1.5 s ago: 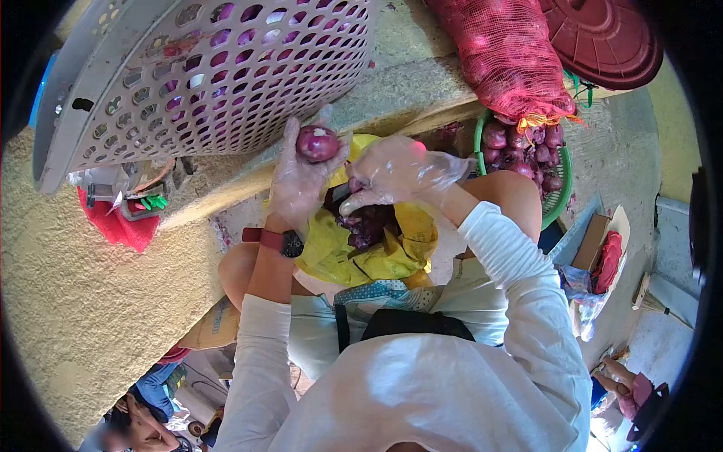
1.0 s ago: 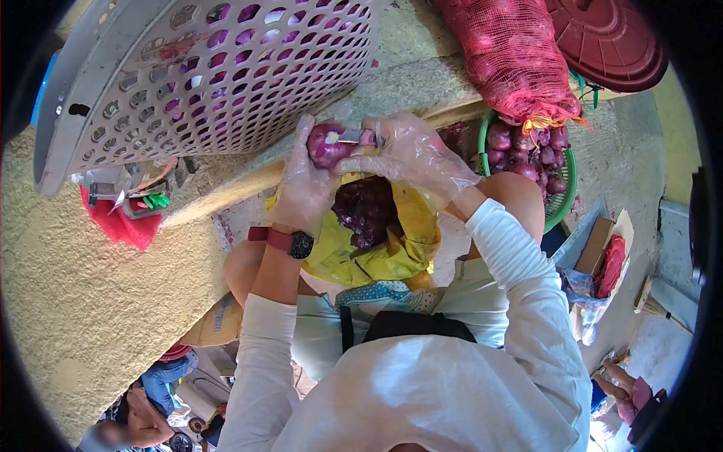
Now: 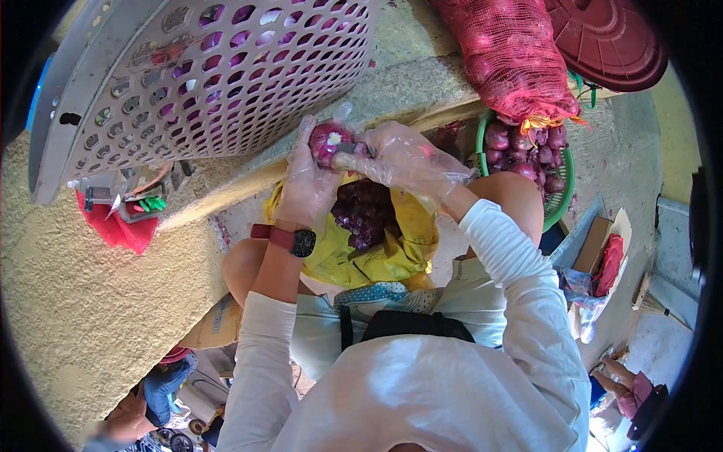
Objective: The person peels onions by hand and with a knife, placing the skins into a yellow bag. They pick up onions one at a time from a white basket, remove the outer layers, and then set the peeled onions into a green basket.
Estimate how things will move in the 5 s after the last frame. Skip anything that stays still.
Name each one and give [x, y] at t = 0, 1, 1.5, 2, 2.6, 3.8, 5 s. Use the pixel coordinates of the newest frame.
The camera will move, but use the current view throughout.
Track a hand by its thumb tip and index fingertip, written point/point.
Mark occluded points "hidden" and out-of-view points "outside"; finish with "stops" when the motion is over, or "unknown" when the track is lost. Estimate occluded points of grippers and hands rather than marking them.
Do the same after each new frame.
small knife with pink handle: [363, 149] [364, 143] [365, 189] [362, 145] [362, 148] [363, 141] [363, 150]
left hand: [309, 117]/[334, 121] [306, 116]/[333, 131] [292, 116]/[314, 121] [303, 120]/[337, 129] [312, 120]/[349, 131] [307, 120]/[336, 130] [302, 119]/[332, 126]
right hand: [339, 165]/[370, 157] [344, 165]/[367, 145] [355, 216]/[374, 183] [347, 178]/[363, 147] [344, 174]/[360, 150] [342, 175]/[367, 148] [340, 167]/[378, 158]

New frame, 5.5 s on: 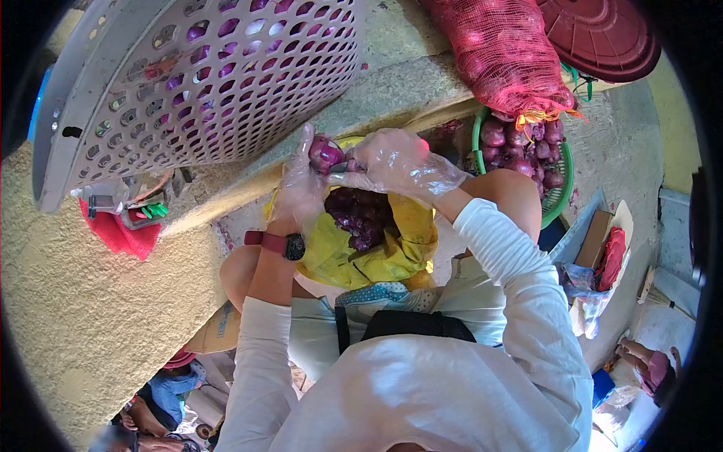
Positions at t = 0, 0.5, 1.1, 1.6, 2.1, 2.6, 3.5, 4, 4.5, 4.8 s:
red onion: [325, 154] [316, 150] [315, 145] [311, 155] [313, 160] [316, 157] [332, 175] stops
small knife with pink handle: [352, 165] [354, 190] [359, 136] [380, 199] [378, 210] [378, 187] [367, 193] [360, 194] stops
left hand: [305, 126]/[323, 136] [295, 127]/[315, 131] [296, 125]/[315, 126] [306, 137]/[312, 132] [322, 154]/[306, 136] [338, 161]/[322, 141] [350, 178]/[318, 154] [351, 178]/[321, 156] [346, 176]/[329, 166] [344, 176]/[328, 167]
right hand: [341, 184]/[367, 168] [345, 223]/[367, 190] [335, 159]/[357, 156] [377, 206]/[366, 194] [376, 237]/[375, 203] [382, 212]/[383, 180] [377, 227]/[381, 178] [373, 233]/[374, 178] stops

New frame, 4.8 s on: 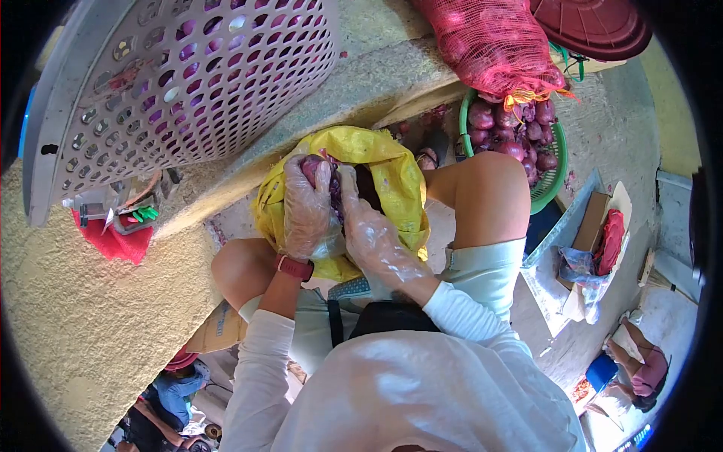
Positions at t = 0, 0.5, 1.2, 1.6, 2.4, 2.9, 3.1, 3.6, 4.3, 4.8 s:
red onion: [315, 171] [299, 176] [309, 157] [307, 152] stops
small knife with pink handle: [339, 184] [354, 185] [342, 133] [344, 136] [340, 154] [343, 128] [344, 129] [346, 134] [343, 127] [345, 134]
left hand: [326, 166]/[310, 158] [277, 157]/[298, 160] [285, 124]/[320, 133] [285, 122]/[315, 133] [281, 118]/[304, 124] [294, 121]/[317, 127] stops
right hand: [356, 223]/[352, 169] [360, 209]/[361, 183] [324, 180]/[352, 132] [325, 168]/[358, 137] [328, 190]/[352, 157] [327, 155]/[354, 127] [323, 155]/[352, 132] [322, 154]/[358, 137] [328, 156]/[354, 125] [321, 156]/[355, 138]

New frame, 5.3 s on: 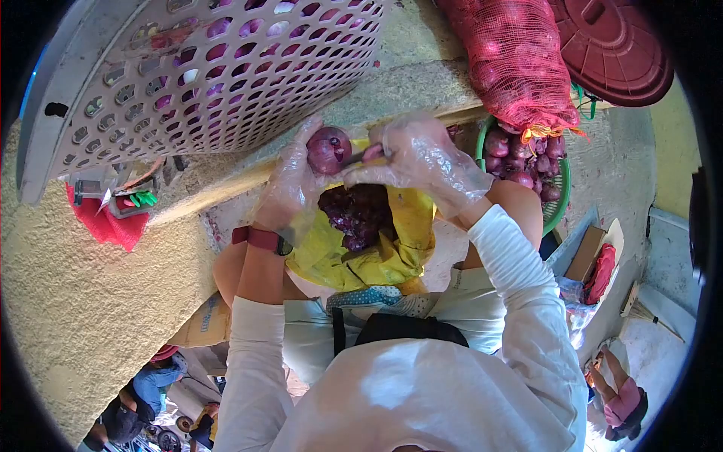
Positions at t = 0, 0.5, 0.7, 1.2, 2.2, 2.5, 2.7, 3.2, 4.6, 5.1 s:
small knife with pink handle: [372, 153] [374, 140] [374, 142] [374, 152] [368, 146] [368, 153] [366, 164] [358, 189] [361, 148] [362, 157]
left hand: [312, 119]/[329, 127] [323, 123]/[345, 134] [324, 123]/[346, 135] [322, 125]/[340, 134] [318, 123]/[341, 133] [318, 124]/[337, 133] [311, 122]/[329, 129] [300, 117]/[312, 121] [309, 120]/[320, 126] [312, 121]/[326, 130]
right hand: [353, 188]/[379, 158] [357, 166]/[385, 138] [353, 165]/[381, 144] [351, 172]/[385, 157] [350, 175]/[374, 143] [347, 174]/[373, 156] [345, 186]/[375, 168] [350, 219]/[374, 181] [339, 168]/[364, 163] [341, 174]/[376, 171]

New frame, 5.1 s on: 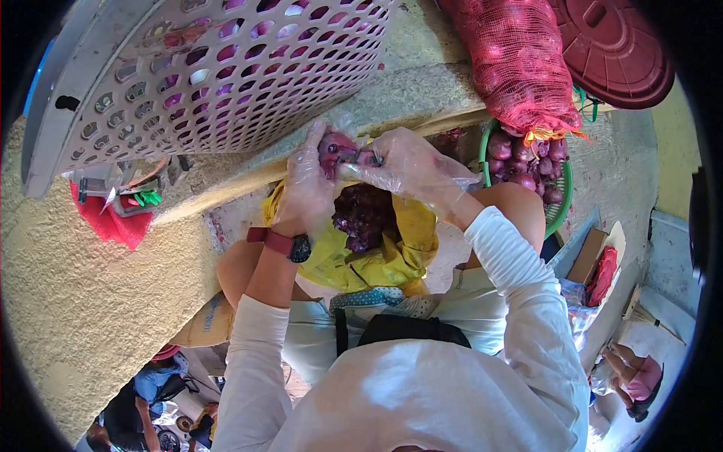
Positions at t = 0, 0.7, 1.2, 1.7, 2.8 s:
small knife with pink handle: [367, 158] [374, 142] [375, 149] [373, 162] [370, 154]
left hand: [318, 122]/[331, 132] [320, 125]/[336, 127] [322, 125]/[342, 134] [327, 126]/[350, 141] [321, 129]/[346, 139]
right hand: [346, 175]/[381, 172] [352, 173]/[374, 147] [360, 182]/[378, 147] [361, 190]/[377, 160] [356, 184]/[374, 157]

